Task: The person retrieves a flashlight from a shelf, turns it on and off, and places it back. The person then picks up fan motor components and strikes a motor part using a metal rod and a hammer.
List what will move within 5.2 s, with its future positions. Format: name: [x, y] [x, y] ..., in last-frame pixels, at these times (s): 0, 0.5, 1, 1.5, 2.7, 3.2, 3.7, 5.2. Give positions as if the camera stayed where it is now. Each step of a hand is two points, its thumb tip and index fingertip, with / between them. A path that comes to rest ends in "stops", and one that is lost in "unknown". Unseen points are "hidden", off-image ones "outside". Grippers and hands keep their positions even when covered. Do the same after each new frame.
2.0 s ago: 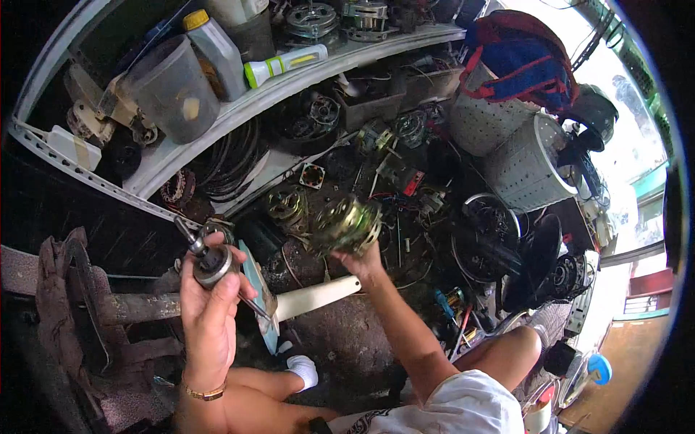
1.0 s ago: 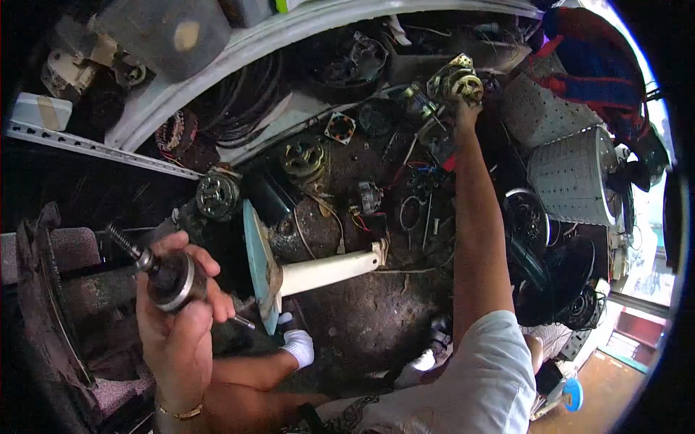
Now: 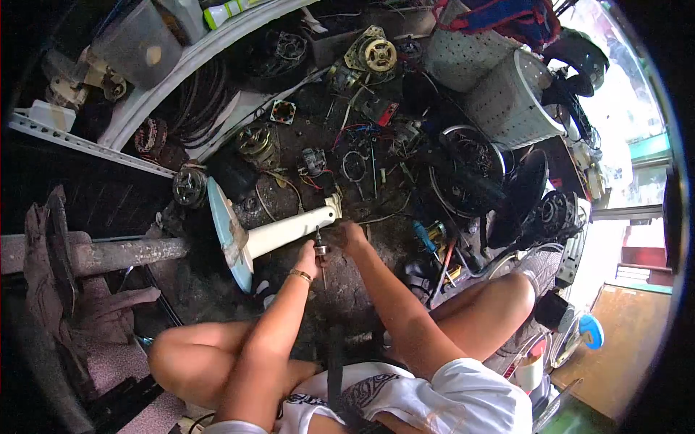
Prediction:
fan rotor with steel shaft: [321, 251] hidden hidden hidden [280, 246] [280, 250] [282, 250] [304, 269]
white fan stand with blue base: [269, 237] [269, 219] [275, 218] [270, 220] [261, 233] stops
black fan stand with round base: [486, 193] [486, 193] [486, 193] [486, 193] [486, 193] [486, 193] [496, 226] [480, 227]
left hand: [311, 236]/[321, 242] [314, 209]/[302, 205] [316, 207]/[308, 208] [306, 202]/[299, 202] [275, 240]/[269, 237] [275, 238]/[275, 236] [274, 234]/[277, 239] [300, 256]/[299, 256]
right hand: [337, 222]/[331, 221] [372, 193]/[372, 191] [422, 198]/[422, 197] [428, 192]/[425, 187] [363, 227]/[369, 229] [434, 206]/[434, 174] [449, 225]/[440, 190] [429, 205]/[428, 182]

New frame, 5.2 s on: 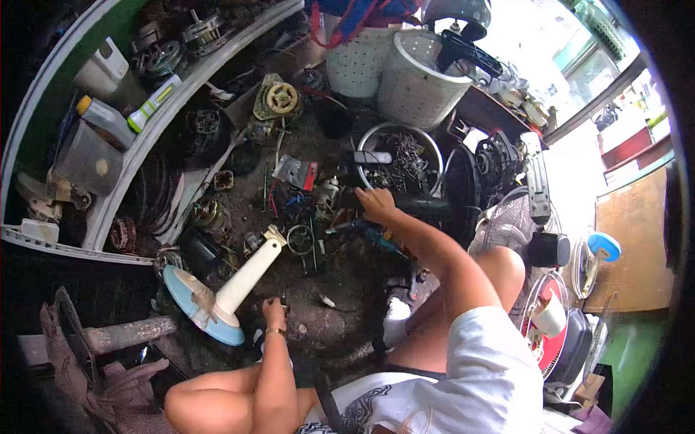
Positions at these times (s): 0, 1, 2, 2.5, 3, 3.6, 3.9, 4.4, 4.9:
fan rotor with steel shaft: [283, 307] [288, 299] [290, 305] [291, 308] [263, 298] [263, 300] [268, 302] [277, 296] [287, 290]
black fan stand with round base: [426, 208] [406, 196] [385, 262] [452, 245] [447, 239] [448, 214] stops
clear plastic packet with red label: [296, 173] [296, 173] [296, 173] [296, 173] [296, 173] [296, 173] [296, 173] [296, 173] [310, 160]
left hand: [276, 297]/[276, 298] [278, 293]/[277, 293] [279, 296]/[278, 296] [280, 303]/[283, 306] [252, 291]/[258, 294] [254, 287]/[250, 284] [260, 288]/[257, 291] [262, 310]/[260, 313] [286, 279]/[291, 284]
right hand: [368, 209]/[358, 190] [327, 163]/[327, 132] [309, 251]/[310, 220] [423, 221]/[430, 192] [419, 182]/[421, 164] [362, 213]/[371, 209] [378, 220]/[385, 218] [351, 206]/[350, 196] [332, 180]/[324, 172]

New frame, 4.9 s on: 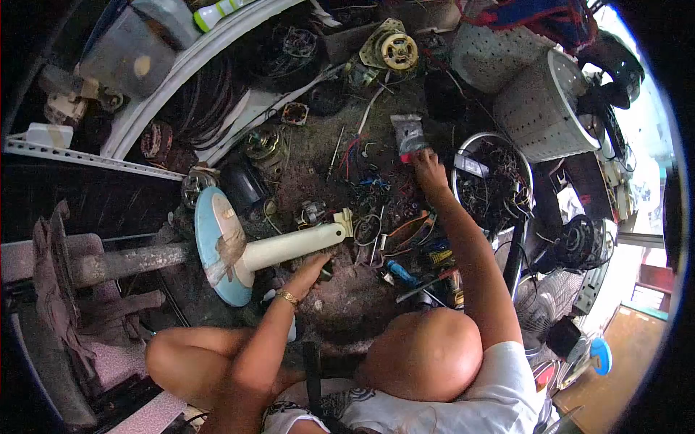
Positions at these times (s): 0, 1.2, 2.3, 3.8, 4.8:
fan rotor with steel shaft: [325, 270] [126, 234] [135, 239] [273, 302] [309, 317]
small motor stator with wires: [312, 213] [311, 221] [305, 197] hidden [302, 190]
left hand: [329, 259]/[331, 265] [111, 236]/[123, 204] [127, 245]/[132, 207] [283, 313]/[273, 281] [325, 330]/[323, 309]
right hand: [421, 168]/[416, 155] [299, 225]/[302, 217] [298, 183]/[306, 180] [371, 247]/[361, 227] [353, 302]/[357, 282]

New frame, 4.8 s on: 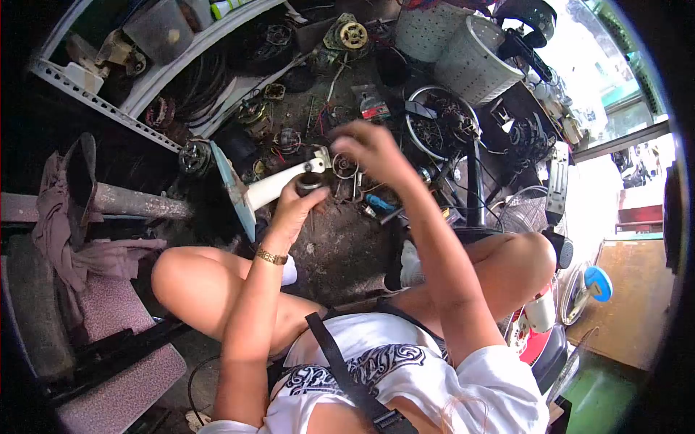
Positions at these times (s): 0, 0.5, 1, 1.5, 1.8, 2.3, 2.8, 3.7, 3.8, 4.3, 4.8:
fan rotor with steel shaft: [309, 183] [296, 178] [299, 177] [308, 178] [315, 184] [310, 190] [318, 194] [304, 200] stops
claw hammer with red handle: [400, 212] [413, 208] [426, 204] [386, 182] [610, 98] [532, 160] [356, 206] [424, 151] [559, 170] [348, 201] [419, 146]
left hand: [324, 190]/[320, 178] [316, 178]/[308, 169] [318, 176]/[308, 170] [326, 180]/[316, 171] [328, 184]/[317, 175] [325, 189]/[314, 180] [332, 196]/[322, 184] [319, 199]/[308, 188] stops
right hand: [343, 145]/[344, 138] [403, 194]/[410, 202] [419, 197]/[417, 198] [386, 198]/[384, 200] [520, 118]/[491, 121] [481, 179]/[454, 176] [407, 201]/[407, 210] [422, 190]/[417, 186] [453, 186]/[438, 180] [375, 214]/[380, 206] [412, 188]/[415, 185]

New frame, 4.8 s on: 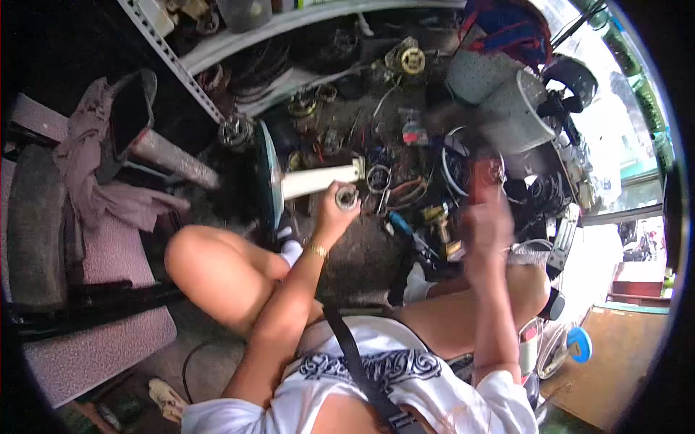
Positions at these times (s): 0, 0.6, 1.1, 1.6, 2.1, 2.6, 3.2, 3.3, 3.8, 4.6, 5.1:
fan rotor with steel shaft: [346, 197] [346, 190] [350, 201] [352, 215] [349, 198] [353, 188] [349, 196] [351, 193] [356, 203] [351, 188] [330, 199]
claw hammer with red handle: [484, 179] [398, 206] [415, 179] [393, 173] [432, 144] [392, 201] [506, 192] [388, 204] [365, 182] [414, 180] [402, 202]
left hand: [359, 200]/[350, 188] [360, 193]/[351, 181] [363, 203]/[353, 190] [363, 219]/[354, 205] [362, 202]/[352, 190] [365, 191]/[353, 180] [365, 203]/[351, 186] [364, 201]/[351, 185] [367, 208]/[356, 191] [365, 193]/[351, 180] [336, 188]/[328, 184]
right hand: [465, 210]/[465, 209] [412, 218]/[418, 218] [391, 208]/[404, 196] [381, 195]/[389, 189] [423, 160]/[421, 163] [416, 209]/[418, 207] [459, 198]/[444, 204] [408, 216]/[408, 218] [361, 207]/[368, 195] [420, 191]/[417, 195] [403, 210]/[407, 216]

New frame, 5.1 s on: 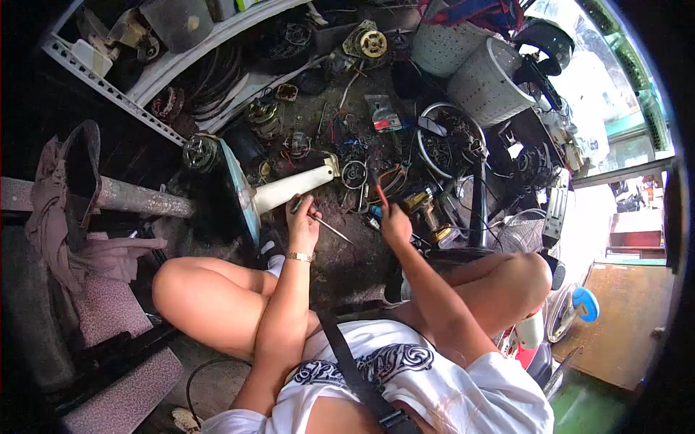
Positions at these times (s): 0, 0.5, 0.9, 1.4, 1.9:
fan rotor with steel shaft: [305, 209] [302, 201] [304, 195] [298, 94] [303, 146]
claw hammer with red handle: [382, 199] [347, 253] stops
thin metal rod: [363, 190] [363, 190] [365, 178] [375, 191] [340, 184]
left hand: [309, 197]/[300, 193] [314, 195]/[305, 190] [301, 183]/[303, 183] [309, 84]/[307, 88] [287, 135]/[312, 135]
right hand: [384, 206]/[389, 211] [363, 212]/[365, 210] [359, 201]/[367, 202] [378, 214]/[375, 216] [371, 216]/[366, 215]

